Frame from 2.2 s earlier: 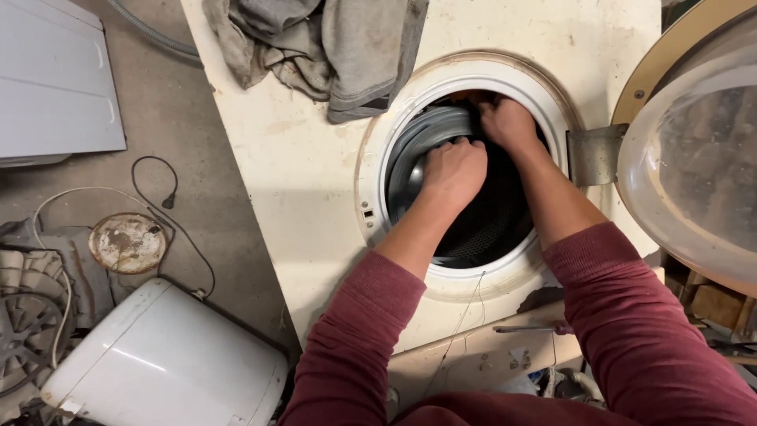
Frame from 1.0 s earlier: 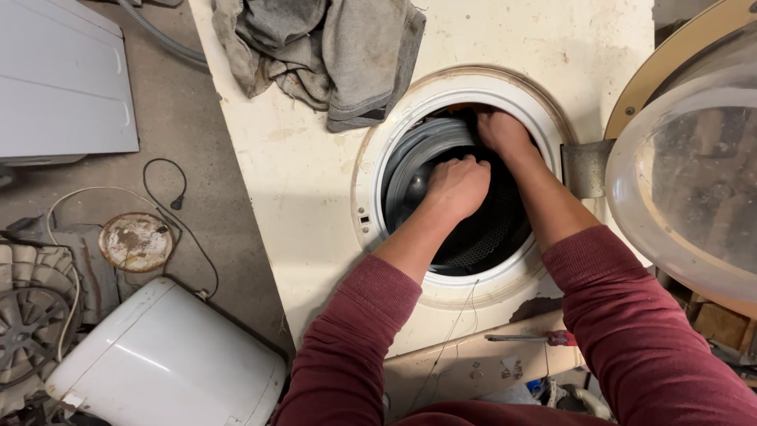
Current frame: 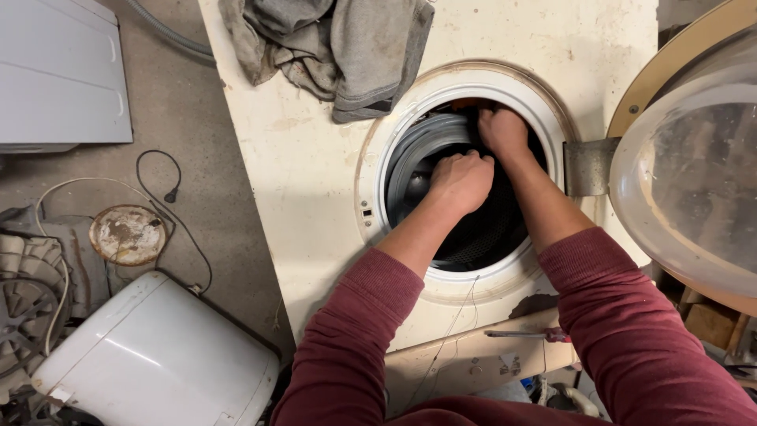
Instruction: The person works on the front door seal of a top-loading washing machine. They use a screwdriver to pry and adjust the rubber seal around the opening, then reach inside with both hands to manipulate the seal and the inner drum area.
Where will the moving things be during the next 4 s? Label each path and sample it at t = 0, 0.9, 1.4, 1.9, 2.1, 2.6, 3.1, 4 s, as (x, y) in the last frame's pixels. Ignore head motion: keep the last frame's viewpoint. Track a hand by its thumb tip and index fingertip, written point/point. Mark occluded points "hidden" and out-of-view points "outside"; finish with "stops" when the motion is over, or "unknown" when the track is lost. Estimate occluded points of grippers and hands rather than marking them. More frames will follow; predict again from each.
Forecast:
right hand: (484, 104)/(491, 102) (484, 111)/(489, 98) (487, 107)/(490, 99) (474, 94)/(476, 89) (474, 101)/(478, 92) (479, 99)/(479, 97) (472, 93)/(476, 84) (470, 101)/(472, 97)

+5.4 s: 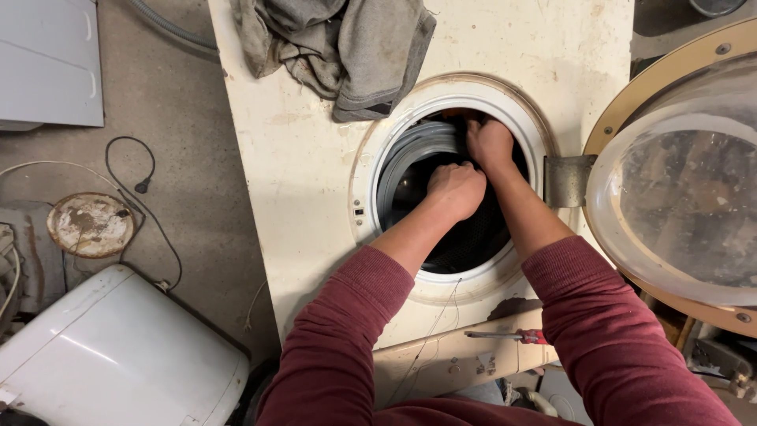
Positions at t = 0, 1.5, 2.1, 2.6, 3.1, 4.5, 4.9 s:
left hand: (469, 188)/(472, 183) (436, 190)/(388, 149) (423, 199)/(387, 148) (430, 209)/(392, 149) (437, 208)/(394, 145) (443, 206)/(395, 147) (443, 203)/(403, 153)
right hand: (470, 120)/(480, 117) (454, 125)/(454, 115) (456, 117)/(455, 105) (456, 112)/(456, 103) (464, 120)/(464, 112) (468, 108)/(475, 100) (472, 107)/(477, 97)

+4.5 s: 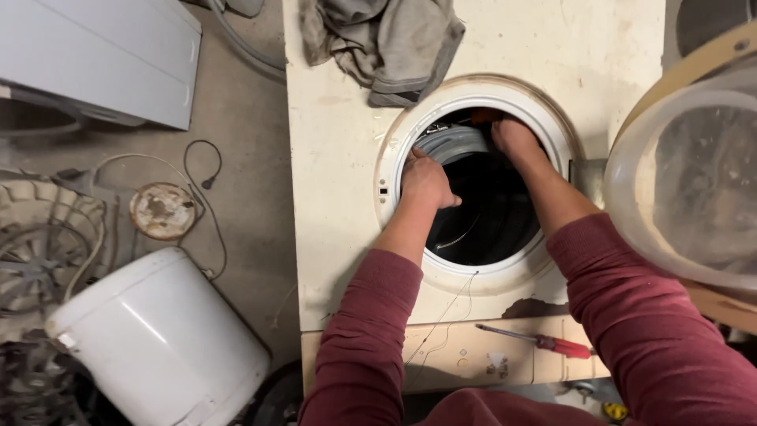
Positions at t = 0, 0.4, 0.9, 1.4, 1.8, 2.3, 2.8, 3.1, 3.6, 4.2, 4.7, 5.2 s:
grey rubber door seal: (450, 142) (452, 136) (458, 137) (451, 138) (453, 140) (451, 133) (450, 135) (462, 131) (431, 153) stops
left hand: (457, 202)/(416, 144) (457, 199)/(423, 151) (458, 198)/(424, 152) (456, 196)/(418, 146) (456, 199)/(421, 151) (457, 192)/(422, 147) (454, 194)/(419, 148) (453, 132)/(438, 106) (497, 112)/(495, 106) (492, 115)/(493, 114) (479, 111)/(479, 106) (480, 122)/(484, 121)
right hand: (493, 119)/(501, 113) (495, 117)/(501, 109) (502, 113)/(514, 102) (498, 121)/(507, 115) (498, 121)/(507, 114) (500, 118)/(507, 106) (509, 114)/(514, 104) (514, 115)/(515, 107) (512, 113)/(508, 108) (505, 98)/(507, 94) (505, 102)/(507, 96) (516, 114)/(521, 110)

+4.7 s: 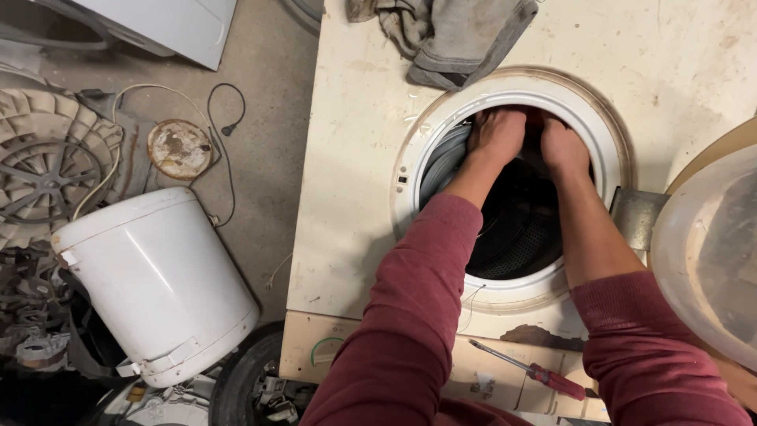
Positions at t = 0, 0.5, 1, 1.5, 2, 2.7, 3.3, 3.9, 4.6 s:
left hand: (519, 115)/(520, 109) (517, 127)/(521, 127) (543, 107)/(540, 104) (534, 123)/(531, 126) (531, 120)/(534, 116) (528, 120)/(529, 123) (528, 125)/(530, 126) (524, 120)/(527, 123) (523, 119)/(526, 119)
right hand: (551, 112)/(554, 104) (557, 126)/(563, 122) (559, 123)/(558, 123) (563, 112)/(558, 107) (545, 107)/(550, 102) (543, 106)/(550, 105) (544, 109)/(548, 108) (541, 112)/(544, 109) (538, 107)/(551, 106)

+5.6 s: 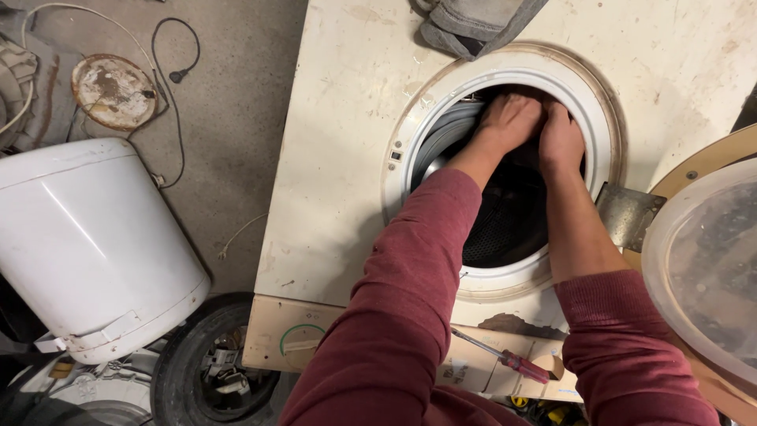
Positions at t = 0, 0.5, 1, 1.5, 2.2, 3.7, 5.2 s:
left hand: (531, 109)/(532, 111) (530, 108)/(530, 108) (529, 100)/(530, 101) (530, 107)/(530, 105) (534, 100)/(533, 95) (541, 81)/(538, 69) (520, 90)/(519, 94)
right hand: (555, 100)/(549, 99) (544, 93)/(552, 89) (544, 92)/(552, 85) (548, 89)/(556, 85) (550, 89)/(555, 85) (555, 87)/(559, 84) (551, 109)/(552, 117)

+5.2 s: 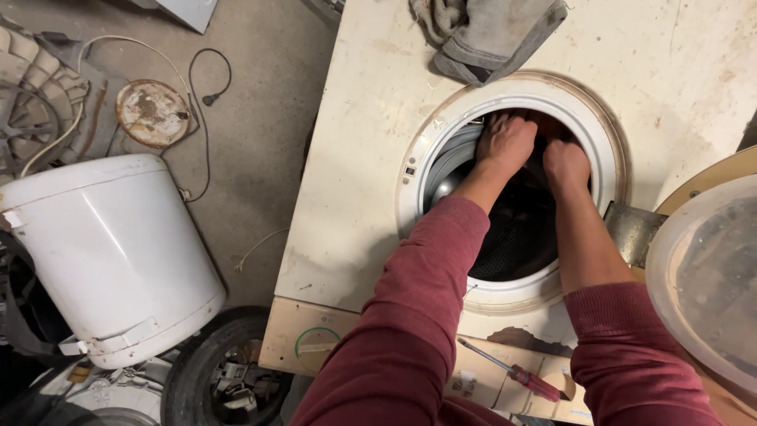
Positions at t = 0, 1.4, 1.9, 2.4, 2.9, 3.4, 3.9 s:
right hand: (554, 143)/(556, 151) (544, 130)/(561, 123) (549, 137)/(556, 122) (544, 136)/(557, 129) (542, 136)/(548, 126) (545, 135)/(551, 135) (548, 142)/(555, 140)

